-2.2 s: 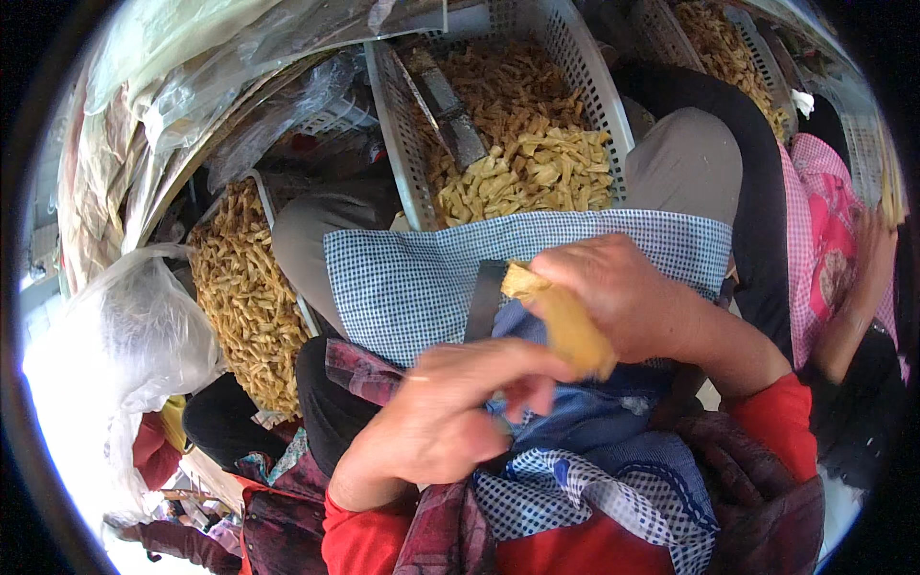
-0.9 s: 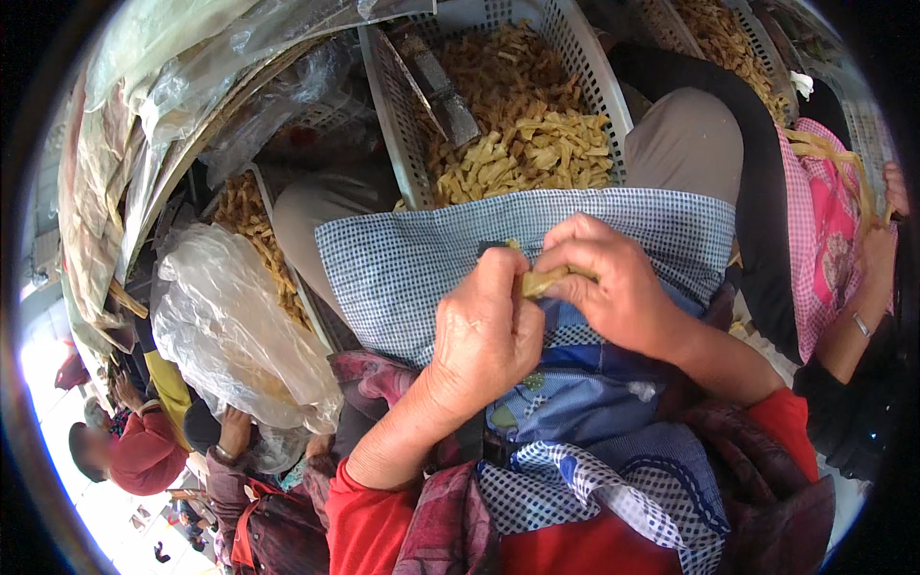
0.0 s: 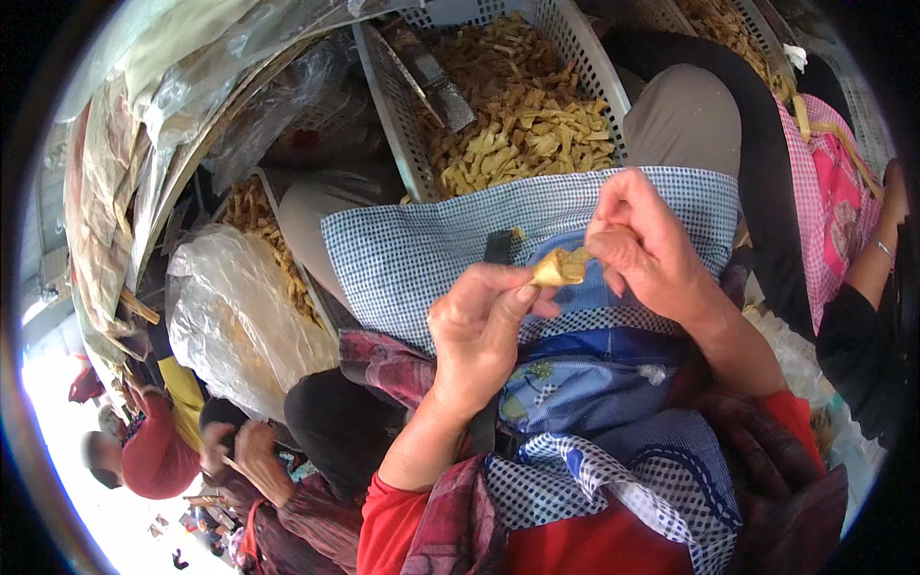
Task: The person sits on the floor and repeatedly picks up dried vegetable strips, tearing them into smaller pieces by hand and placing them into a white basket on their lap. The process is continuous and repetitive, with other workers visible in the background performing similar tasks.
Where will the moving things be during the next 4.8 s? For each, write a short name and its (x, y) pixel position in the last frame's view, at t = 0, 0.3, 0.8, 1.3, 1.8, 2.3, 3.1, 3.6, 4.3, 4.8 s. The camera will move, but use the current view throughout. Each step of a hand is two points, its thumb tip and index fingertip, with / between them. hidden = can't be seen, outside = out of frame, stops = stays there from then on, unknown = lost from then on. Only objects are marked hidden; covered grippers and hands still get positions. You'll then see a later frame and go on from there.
short yellow dried strip: (559, 267) (554, 313) (583, 333) (404, 61) hidden hidden hidden hidden hidden hidden
long yellow dried strip: hidden hidden hidden hidden hidden outside (622, 203) (629, 165) (625, 280) (615, 251)
left hand: (532, 286)/(532, 272) (580, 340)/(559, 297) (570, 351)/(551, 341) (362, 82)/(372, 88) (388, 188)/(410, 179) (398, 199)/(413, 189) outside (497, 326)/(484, 316) (655, 315)/(654, 238) (553, 247)/(564, 209)
right hand: (577, 252)/(595, 228) (580, 322)/(568, 278) (620, 347)/(632, 319) (451, 33)/(445, 24) outside outside (739, 309)/(742, 297) outside (720, 263)/(697, 239) (726, 294)/(640, 296)

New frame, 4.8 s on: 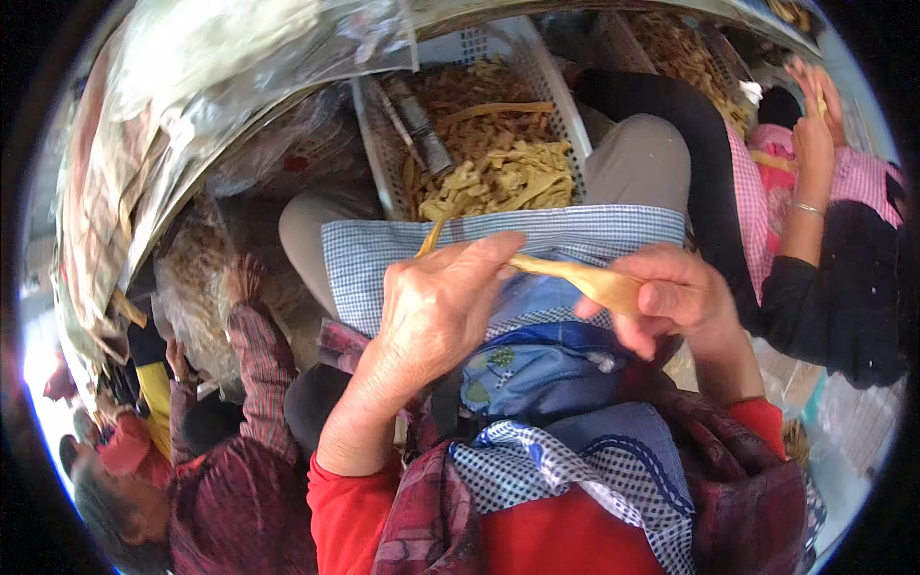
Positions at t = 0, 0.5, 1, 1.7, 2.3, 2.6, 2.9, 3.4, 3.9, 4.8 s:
long yellow dried strip: (553, 269) (489, 252) (516, 277) (519, 244) (486, 235) (497, 292) (513, 317) (547, 294) (459, 223) (407, 162)
left hand: (506, 268)/(514, 238) (477, 244)/(501, 256) (526, 284)/(521, 263) (516, 261)/(512, 241) (455, 245)/(451, 248) (490, 277)/(495, 301) (491, 330)/(473, 340) (551, 272)/(564, 263) (450, 225)/(461, 253) (396, 202)/(408, 213)
right hand: (644, 297)/(576, 304) (529, 292)/(521, 259) (532, 270)/(536, 251) (522, 239)/(502, 216) (548, 213)/(545, 242) (520, 299)/(527, 276) (572, 312)/(589, 297) (526, 389)/(477, 264) (470, 242)/(476, 221) (449, 105)/(449, 102)

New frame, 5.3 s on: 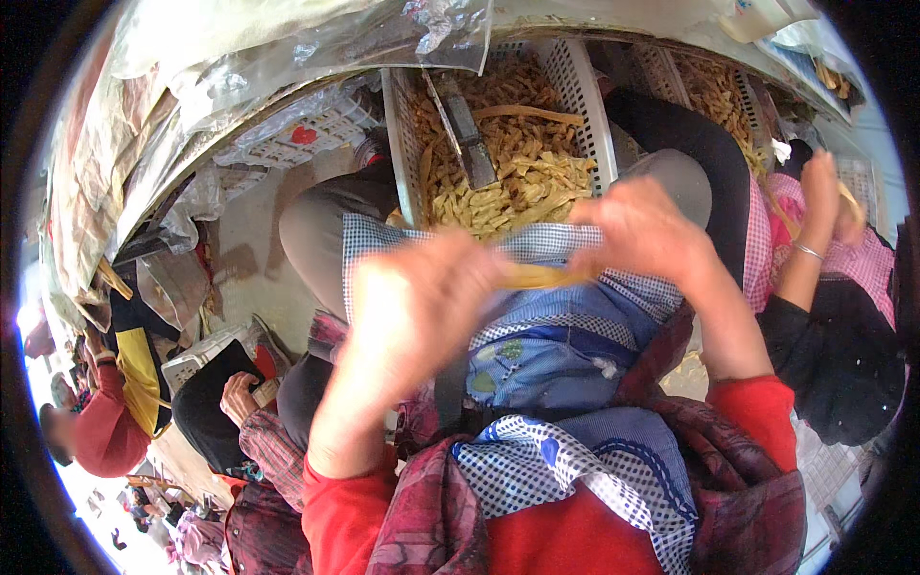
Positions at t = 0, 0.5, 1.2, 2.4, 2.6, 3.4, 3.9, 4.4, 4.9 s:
long yellow dried strip: (532, 276) (532, 240) (513, 261) (418, 260) (530, 312) (506, 252) (480, 194) (470, 244) (570, 345)
left hand: (503, 271)/(480, 271) (536, 275)/(509, 245) (478, 287)/(481, 308) (474, 302)/(464, 303) (545, 345)/(516, 329) (501, 264)/(496, 280) (457, 213)/(459, 221) (497, 287)/(484, 284) (552, 341)/(550, 342)
right hand: (569, 306)/(570, 257) (519, 265)/(517, 214) (617, 149)/(594, 172) (486, 327)/(463, 219) (547, 260)/(566, 217) (526, 267)/(525, 243) (555, 109)/(530, 116) (499, 285)/(494, 200) (593, 423)/(522, 366)

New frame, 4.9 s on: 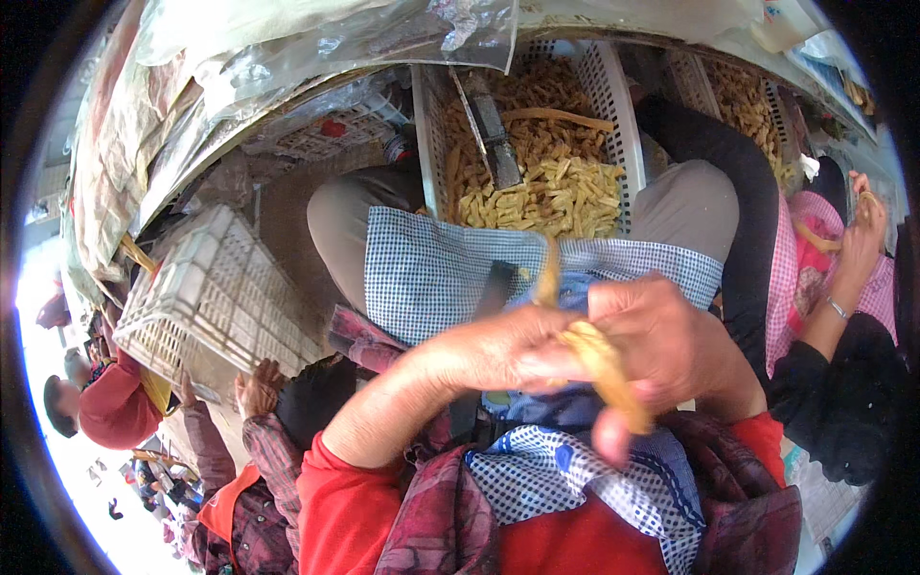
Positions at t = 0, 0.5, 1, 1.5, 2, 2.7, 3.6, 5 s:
long yellow dried strip: (589, 352) (522, 237) (515, 205) (500, 247) (629, 337) (558, 271) (525, 258) (553, 261)
left hand: (571, 346)/(569, 348) (517, 255)/(514, 278) (490, 223)/(487, 226) (540, 288)/(527, 290) (585, 329)/(584, 313) (525, 297)/(513, 307) (509, 269)/(506, 274) (540, 273)/(522, 309)
right hand: (605, 434)/(539, 369) (540, 270)/(546, 250) (589, 122)/(565, 140) (540, 275)/(538, 190) (651, 466)/(577, 377) (627, 183)/(602, 195) (521, 295)/(527, 221) (654, 148)/(629, 168)

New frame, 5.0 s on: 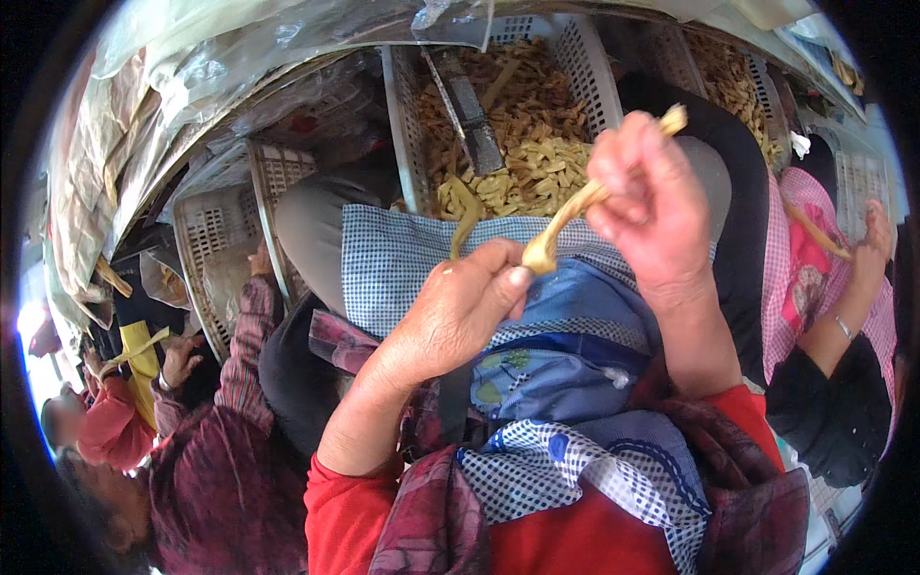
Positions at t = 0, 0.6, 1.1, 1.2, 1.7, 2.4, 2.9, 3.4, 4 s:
long yellow dried strip: (540, 253) (466, 246) (523, 285) (551, 297) (597, 332) (514, 231) (512, 219) (426, 222) (412, 217)
left hand: (527, 265)/(509, 303) (463, 265)/(452, 266) (506, 305)/(488, 309) (538, 320)/(527, 321) (608, 352)/(611, 354) (509, 261)/(508, 294) (476, 228)/(480, 238) (420, 224)/(439, 241) (395, 225)/(421, 235)
right hand: (648, 125)/(620, 147) (554, 204)/(554, 133) (552, 281)/(549, 262) (558, 301)/(544, 285) (551, 388)/(511, 321) (544, 283)/(528, 243) (593, 117)/(558, 140) (581, 164)/(562, 105) (670, 494)/(622, 483)

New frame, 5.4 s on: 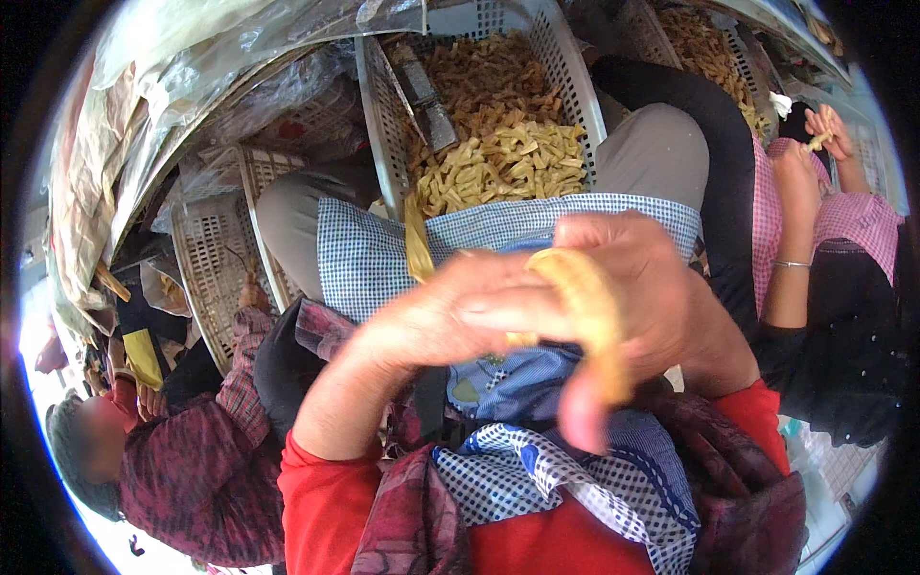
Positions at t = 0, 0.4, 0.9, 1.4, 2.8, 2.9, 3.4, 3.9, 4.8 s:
long yellow dried strip: (578, 295) (491, 224) (493, 232) (389, 137) (503, 198) (492, 201) (471, 203) (409, 203) (499, 204)
left hand: (530, 290)/(530, 283) (498, 261)/(470, 256) (473, 260)/(458, 275) (381, 152)/(385, 143) (518, 253)/(480, 216) (501, 235)/(469, 223) (474, 238)/(459, 257) (419, 216)/(429, 234) (484, 203)/(502, 206)
right hand: (575, 443)/(485, 327) (478, 250)/(477, 207) (654, 82)/(610, 140) (495, 45)/(467, 59) (485, 236)/(477, 171) (491, 222)/(487, 190) (605, 62)/(564, 99) (490, 126)/(488, 84) (476, 228)/(456, 178)

